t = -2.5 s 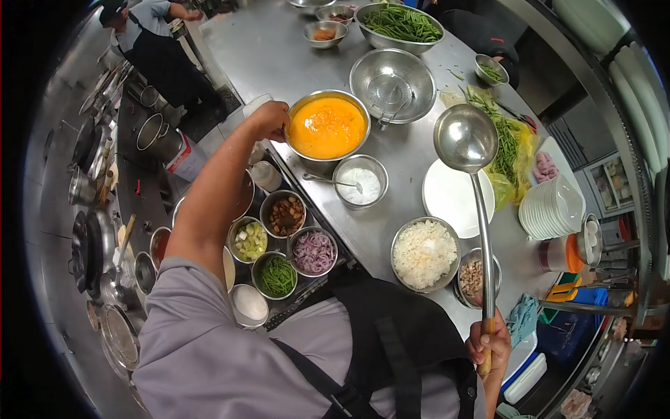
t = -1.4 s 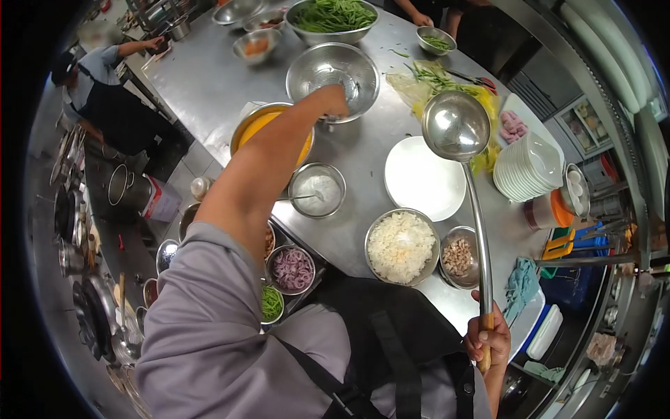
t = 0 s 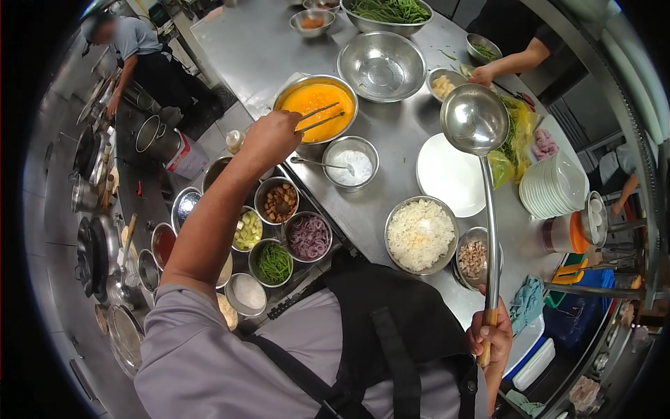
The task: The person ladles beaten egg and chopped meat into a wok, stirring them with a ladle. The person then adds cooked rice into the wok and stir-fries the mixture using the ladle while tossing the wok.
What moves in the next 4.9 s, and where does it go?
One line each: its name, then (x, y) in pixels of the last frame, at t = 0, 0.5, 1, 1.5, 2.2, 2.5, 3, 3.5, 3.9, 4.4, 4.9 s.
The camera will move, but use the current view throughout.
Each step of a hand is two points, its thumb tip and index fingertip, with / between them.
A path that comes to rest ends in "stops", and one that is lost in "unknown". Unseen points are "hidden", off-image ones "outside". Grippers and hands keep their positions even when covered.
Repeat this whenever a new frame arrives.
steel ladle with wooden handle: (489, 199) (492, 198) (494, 199) (494, 210) (485, 259) (518, 342) outside outside outside (531, 396) (538, 344)
metal tongs: (317, 117) (320, 118) (312, 107) (305, 82) (261, 155) (385, 362) (515, 391) (466, 365) (499, 389) (515, 376) (379, 107)
left hand: (298, 132)/(296, 122) (298, 132)/(299, 122) (291, 123)/(292, 114) (279, 97)/(284, 85) (234, 187)/(232, 164) (340, 386)/(345, 377) (501, 389)/(508, 379) (452, 365)/(460, 358) (491, 387)/(487, 386) (492, 376)/(497, 364) (389, 131)/(383, 108)
right hand: (483, 329)/(483, 285) (484, 329)/(484, 285) (484, 331)/(485, 287) (477, 342)/(480, 299) (469, 379)/(471, 336) (489, 413)/(495, 382) outside outside outside outside outside/(485, 396)

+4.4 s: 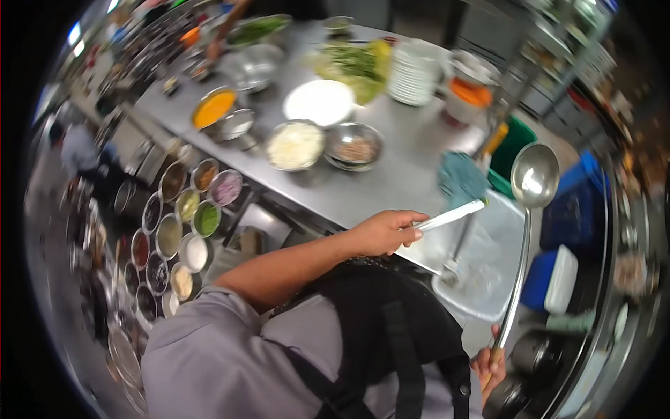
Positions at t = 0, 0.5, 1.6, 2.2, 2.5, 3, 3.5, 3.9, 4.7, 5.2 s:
steel ladle with wooden handle: (522, 257) (420, 148) (333, 86) (379, 90) (383, 77) (241, 67) (193, 113) (187, 118) (176, 83) (185, 81)
metal tongs: (448, 217) (235, 80) (229, 80) (249, 72) (251, 80) stops
left hand: (414, 229)/(424, 222) (244, 90)/(240, 82) (245, 81)/(246, 83) (251, 79)/(252, 81) (271, 69)/(273, 70) (301, 181)/(306, 179) (225, 194)/(231, 193) (219, 197)/(224, 196) (261, 175)/(266, 172) (339, 119)/(335, 107)
right hand: (494, 363)/(494, 323) (407, 300)/(418, 255) (311, 192)/(335, 165) (346, 190)/(368, 170) (356, 193)/(375, 165) (255, 129)/(280, 115) (223, 152)/(228, 136) (214, 145)/(219, 138) (215, 73)/(203, 85) (229, 71)/(214, 93)

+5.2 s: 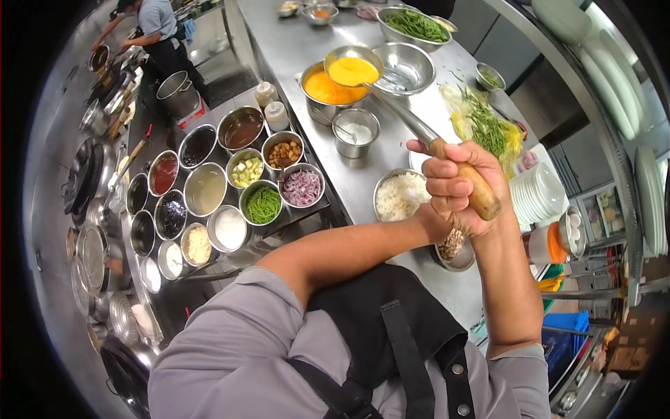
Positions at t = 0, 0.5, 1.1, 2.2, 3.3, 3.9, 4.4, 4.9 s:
steel ladle with wooden handle: (403, 113) (423, 110) (415, 115) outside (129, 395) stops
small steel bowl for chopped meat: (454, 246) (457, 232) (332, 164) (141, 338) outside outside stops
left hand: (465, 214)/(468, 198) (443, 217)/(439, 213) (309, 177)/(306, 177) (147, 352)/(151, 356) outside outside stops
right hand: (453, 142)/(409, 142) (452, 131)/(433, 133) (443, 120)/(420, 126) outside/(174, 418) (140, 370)/(155, 380) (190, 311)/(190, 309) (191, 307)/(191, 305) (195, 305)/(194, 304)

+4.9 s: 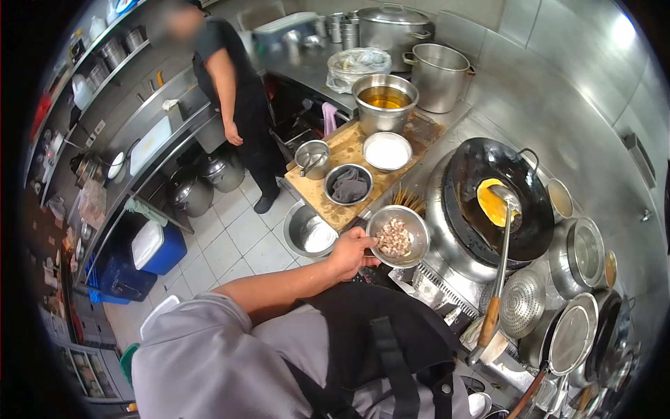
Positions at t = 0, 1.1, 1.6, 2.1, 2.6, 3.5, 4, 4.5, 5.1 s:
steel ladle with wooden handle: (504, 257) (506, 240) (507, 257) (515, 242) (515, 253) (503, 247) (511, 230) (511, 250) (505, 233)
small steel bowl for chopped meat: (397, 237) (382, 230) (405, 235) (424, 223) (456, 207) (406, 208) (403, 222) (398, 226) (396, 231)
left hand: (376, 236)/(366, 237) (368, 232)/(360, 234) (390, 236)/(381, 240) (397, 223)/(388, 227) (434, 214)/(433, 211) (384, 214)/(379, 216) (380, 228)/(376, 230) (375, 232)/(371, 233) (373, 233)/(369, 233)
right hand: (439, 351)/(442, 347) (486, 270)/(500, 259) (494, 303)/(504, 288) (507, 284)/(512, 270) (492, 286)/(506, 275) (494, 297)/(502, 285) (502, 268)/(507, 259) (491, 285)/(500, 277) (512, 276)/(513, 265)

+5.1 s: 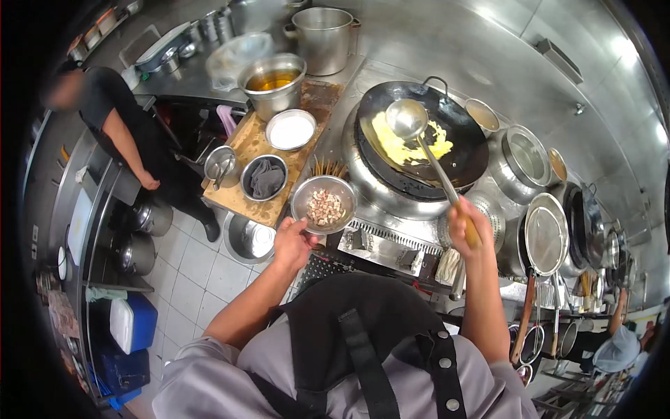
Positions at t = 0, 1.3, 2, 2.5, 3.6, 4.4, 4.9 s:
steel ladle with wooden handle: (435, 166) (458, 208) stops
small steel bowl for chopped meat: (323, 205) (319, 157) (222, 417) outside stops
left hand: (304, 216)/(300, 218) (293, 172)/(291, 174) outside outside (273, 402)/(274, 397) outside/(251, 417) unknown
right hand: (460, 205)/(456, 195) (422, 313)/(426, 305) (392, 281)/(388, 267) (309, 332)/(301, 319) (363, 331)/(361, 326) (364, 333)/(360, 329) (366, 328)/(361, 324)

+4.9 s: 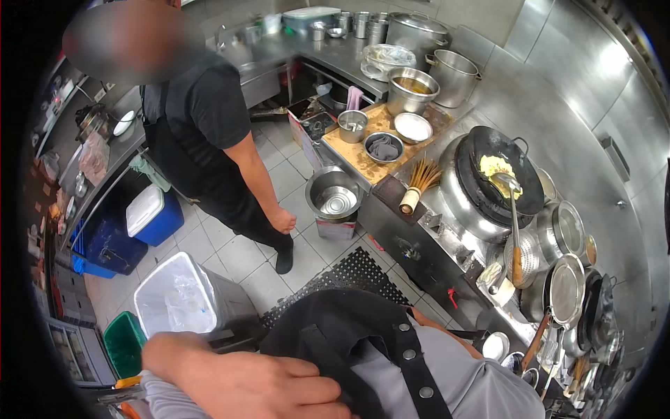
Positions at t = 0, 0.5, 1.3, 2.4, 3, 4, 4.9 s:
steel ladle with wooden handle: (515, 223) (515, 223) (513, 220) (597, 183) (535, 184) (523, 205) (511, 217)
left hand: outside (261, 365)/(274, 350) (334, 304)/(332, 302) (326, 308)/(322, 305) (297, 295)/(293, 296) (462, 293)/(467, 286) (454, 304)/(471, 302)
right hand: (396, 310)/(393, 306) (391, 305)/(394, 298) (508, 251)/(514, 240) (588, 196)/(586, 195) (532, 200)/(534, 195) (529, 215)/(528, 211) (511, 249)/(517, 235)

